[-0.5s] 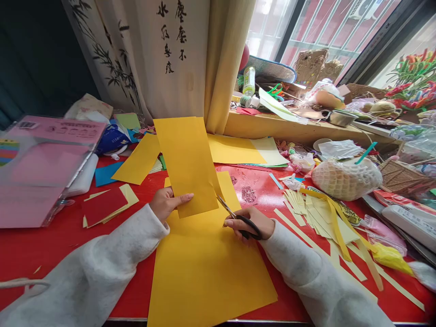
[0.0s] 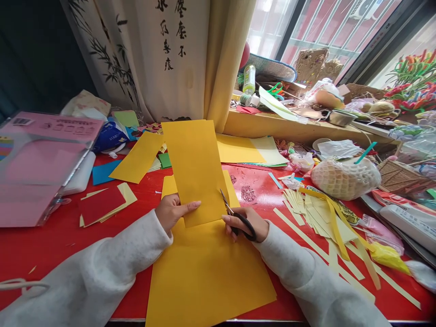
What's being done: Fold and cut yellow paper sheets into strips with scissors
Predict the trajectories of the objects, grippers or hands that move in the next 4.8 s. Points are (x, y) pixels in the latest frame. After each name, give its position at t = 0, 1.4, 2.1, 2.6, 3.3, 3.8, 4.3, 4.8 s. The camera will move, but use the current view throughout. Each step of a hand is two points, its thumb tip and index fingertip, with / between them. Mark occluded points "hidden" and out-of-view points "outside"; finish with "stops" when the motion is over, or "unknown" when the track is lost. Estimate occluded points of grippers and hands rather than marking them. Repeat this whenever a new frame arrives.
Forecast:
folded yellow paper sheet: (196, 172) (201, 179) (205, 186) (207, 189) (211, 196) (214, 202) (217, 206) (217, 209)
black-handled scissors: (234, 216) (234, 215) (234, 214) (235, 214) (237, 210) (238, 208) (241, 206) (241, 205)
left hand: (201, 201)/(203, 194) (206, 207)/(209, 202) (208, 212)/(215, 206) (211, 215)/(216, 210) (213, 223)/(218, 216) (215, 227)/(222, 218) (217, 232)/(224, 223) (217, 236)/(218, 236)
right hand: (221, 218)/(230, 229) (220, 215)/(228, 224) (220, 213)/(225, 223) (221, 213)/(223, 221) (225, 207)/(224, 214) (228, 204)/(226, 213) (226, 203)/(233, 215) (228, 200)/(234, 213)

